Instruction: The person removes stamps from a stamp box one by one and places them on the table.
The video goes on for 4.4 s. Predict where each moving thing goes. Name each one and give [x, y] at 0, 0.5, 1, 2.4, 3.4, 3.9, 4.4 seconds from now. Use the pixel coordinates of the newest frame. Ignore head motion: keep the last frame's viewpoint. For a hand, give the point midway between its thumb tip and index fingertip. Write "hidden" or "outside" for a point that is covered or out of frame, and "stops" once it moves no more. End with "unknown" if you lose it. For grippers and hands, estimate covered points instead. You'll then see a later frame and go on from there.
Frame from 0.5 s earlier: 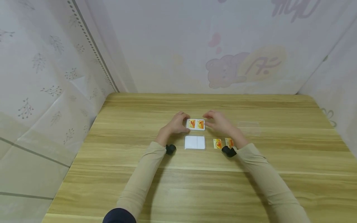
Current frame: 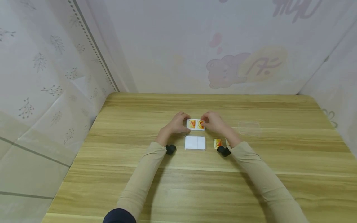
yellow and red stamp: [201, 125] [201, 125] [201, 125] [201, 125] [203, 124] [210, 122] [217, 122]
right hand: [197, 123] [196, 123] [196, 124] [197, 123] [200, 119] [206, 118] [214, 118]

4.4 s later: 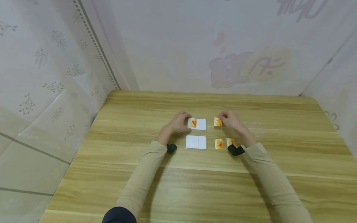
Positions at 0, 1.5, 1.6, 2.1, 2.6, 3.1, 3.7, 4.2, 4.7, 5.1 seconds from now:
yellow and red stamp: [218, 122] [230, 126] stops
right hand: [215, 118] [227, 123] [227, 123] [228, 122] [222, 120] [215, 119] [206, 119] [197, 120] [193, 121] [191, 121]

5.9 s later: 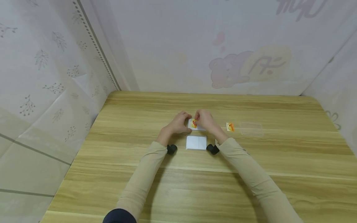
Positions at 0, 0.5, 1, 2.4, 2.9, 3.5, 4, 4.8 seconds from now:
yellow and red stamp: [194, 124] [194, 124] [195, 124] [204, 123] [212, 123] [217, 125] stops
right hand: [193, 121] [192, 121] [192, 120] [202, 119] [210, 120] [215, 121] stops

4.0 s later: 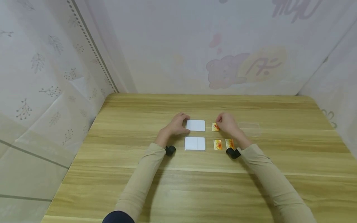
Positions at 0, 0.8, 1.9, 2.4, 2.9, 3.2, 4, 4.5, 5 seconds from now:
left hand: [185, 125] [186, 124] [213, 120] [225, 122] [235, 124] [239, 125] [238, 126] [240, 126] [237, 123]
right hand: [214, 124] [215, 122] [235, 120] [245, 122] [251, 126] [252, 127] [253, 128] [254, 127] [250, 124]

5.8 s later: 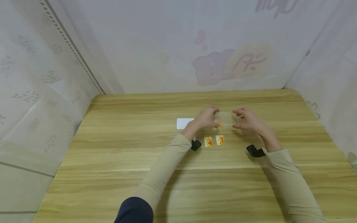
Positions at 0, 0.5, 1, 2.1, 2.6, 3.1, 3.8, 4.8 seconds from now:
clear plastic box lid: [226, 118] [219, 118] [214, 117] [198, 115] [191, 116] [186, 117] [185, 121] [185, 124]
left hand: [216, 118] [209, 118] [204, 118] [187, 117] [181, 116] [176, 117] [174, 120] [173, 123]
right hand: [229, 119] [223, 119] [218, 118] [201, 116] [196, 116] [190, 117] [187, 121] [186, 124]

